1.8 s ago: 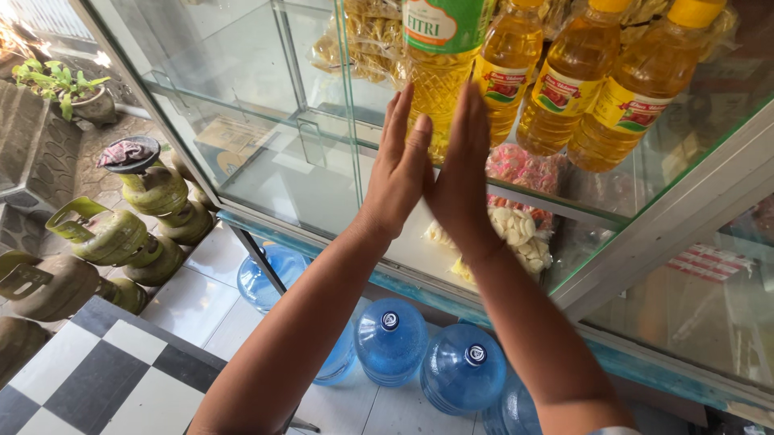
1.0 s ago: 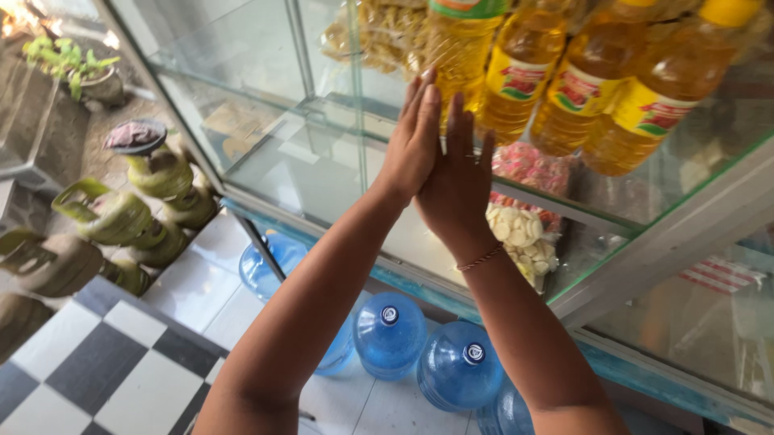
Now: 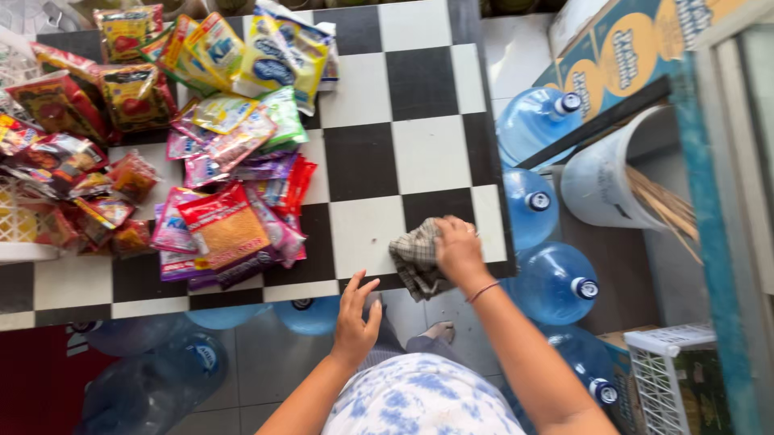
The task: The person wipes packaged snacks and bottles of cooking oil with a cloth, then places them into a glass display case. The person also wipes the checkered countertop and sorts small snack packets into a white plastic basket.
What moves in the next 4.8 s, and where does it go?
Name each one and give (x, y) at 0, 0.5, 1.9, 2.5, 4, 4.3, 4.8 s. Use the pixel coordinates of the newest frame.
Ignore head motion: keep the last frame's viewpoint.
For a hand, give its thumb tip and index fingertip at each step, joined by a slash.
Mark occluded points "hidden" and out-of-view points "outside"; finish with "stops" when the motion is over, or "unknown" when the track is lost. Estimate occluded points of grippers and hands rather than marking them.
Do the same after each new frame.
grey checked cloth: (420, 257) hidden (345, 316) hidden hidden hidden (421, 203)
left hand: (378, 306)/(375, 284) (372, 281)/(374, 249) (371, 380)/(362, 349) (310, 353)/(317, 323) unknown
right hand: (436, 240)/(435, 221) (419, 308)/(405, 266) (431, 307)/(421, 269) (421, 304)/(445, 271) (407, 258)/(410, 255) (434, 262)/(439, 258) (402, 244)/(416, 212)

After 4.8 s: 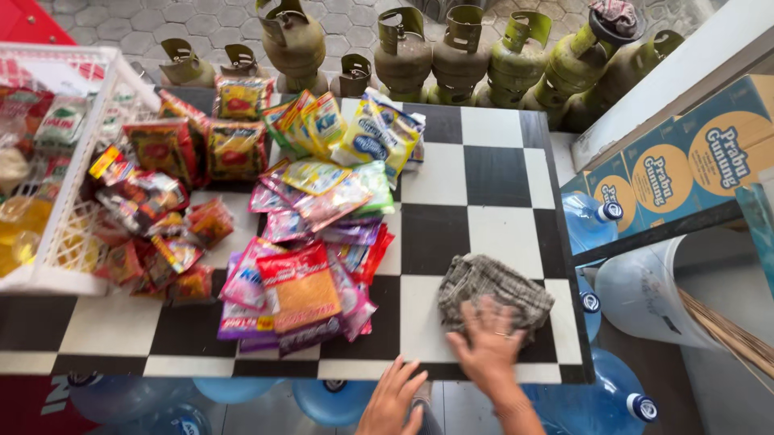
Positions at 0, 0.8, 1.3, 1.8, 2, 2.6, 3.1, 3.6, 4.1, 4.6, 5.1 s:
grey checked cloth: (493, 297) (471, 182) (475, 131) (477, 142) (542, 143) (532, 159) (494, 140) (448, 208) (454, 329) (550, 357) (534, 184)
yellow MamyPoko diaper pack: (379, 135) (365, 154) (348, 148) stops
left hand: (416, 407)/(419, 376) (418, 186)/(415, 163) (398, 170)/(395, 145) (456, 260)/(441, 233) (457, 305)/(447, 276) (453, 305)/(443, 275) (457, 305)/(445, 275) (460, 304)/(438, 271) (442, 381)/(428, 341) (437, 379)/(426, 341) (433, 375)/(421, 343)
right hand: (455, 333)/(471, 301) (456, 223)/(451, 202) (443, 147)/(454, 127) (454, 160)/(456, 140) (501, 157)/(517, 135) (498, 170)/(507, 142) (457, 164)/(459, 135) (430, 247)/(418, 215) (432, 376)/(426, 337) (492, 373)/(512, 333) (493, 196)/(510, 169)

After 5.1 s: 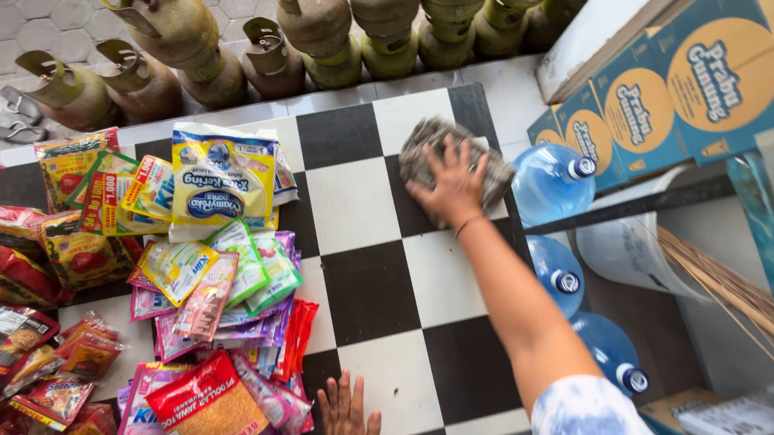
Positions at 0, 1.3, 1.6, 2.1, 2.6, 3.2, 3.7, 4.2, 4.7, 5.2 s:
grey checked cloth: (453, 167) (474, 316) (363, 368) (506, 353) (376, 411) (312, 391) (312, 391) (312, 391) outside outside
red and purple packet of corn grits: (210, 401) (210, 401) (210, 401) (210, 401) (210, 401) (210, 401) (193, 407) outside outside outside
left hand: (376, 408)/(358, 378) outside outside outside outside outside outside outside outside outside
right hand: (410, 188)/(426, 148) (425, 330)/(441, 293) (337, 408)/(332, 368) (464, 367)/(473, 332) outside/(359, 429) outside outside outside outside outside

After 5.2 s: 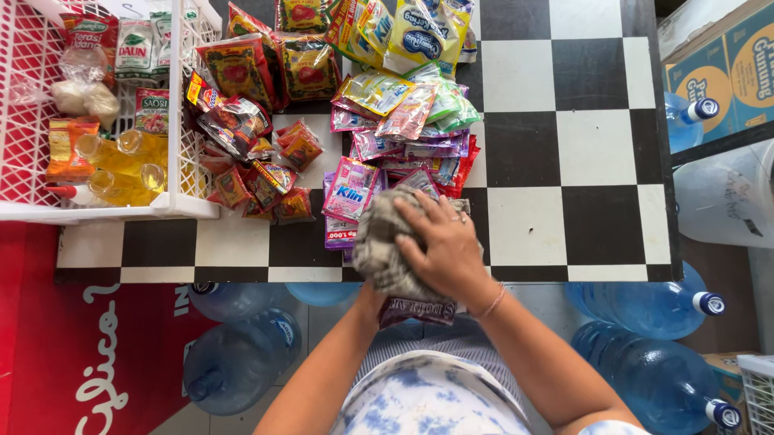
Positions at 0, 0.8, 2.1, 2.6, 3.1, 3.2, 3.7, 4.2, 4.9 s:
grey checked cloth: (405, 242) (491, 193) (582, 219) stops
red and purple packet of corn grits: (414, 304) (399, 269) outside outside outside outside outside outside outside
left hand: (387, 235)/(425, 234) (354, 236)/(409, 249) outside outside outside outside outside outside outside
right hand: (398, 244)/(397, 207) (476, 208)/(495, 178) outside/(771, 409) outside outside outside outside outside outside

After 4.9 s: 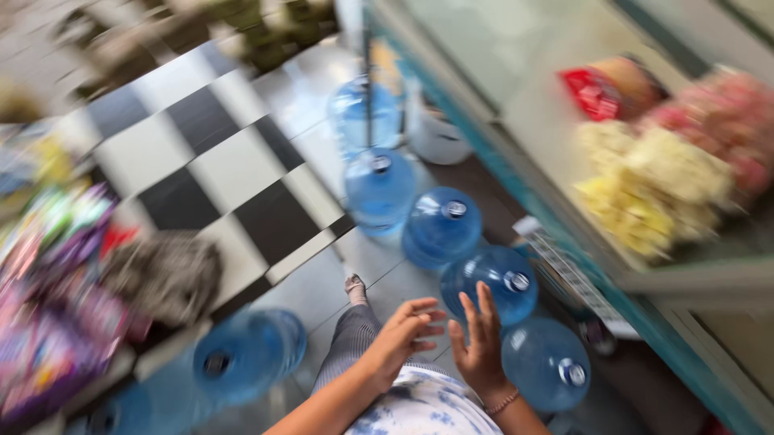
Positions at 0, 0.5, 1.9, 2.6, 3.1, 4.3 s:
left hand: (424, 316)/(434, 301) (288, 398)/(301, 376) outside outside outside outside
right hand: (453, 324)/(464, 296) (356, 348)/(350, 321) outside outside outside outside

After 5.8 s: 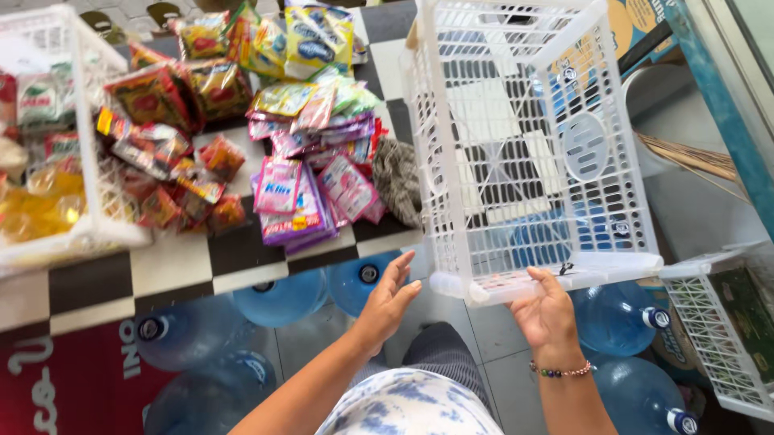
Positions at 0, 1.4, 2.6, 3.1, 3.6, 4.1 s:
grey checked cloth: (398, 181) (410, 199) (401, 206) (404, 201) (411, 194) (422, 189)
empty white plastic basket: (530, 145) (495, 30) (461, 52) stops
left hand: (417, 287)/(412, 255) (410, 241)/(415, 226) (380, 255)/(379, 245) (387, 224)/(398, 210) (386, 192)/(382, 182) (390, 183)/(387, 164)
right hand: (533, 267)/(520, 263) (492, 133)/(483, 140) (395, 207)/(394, 193) (443, 233)/(445, 219) (450, 219)/(451, 214) (413, 223)/(411, 203)

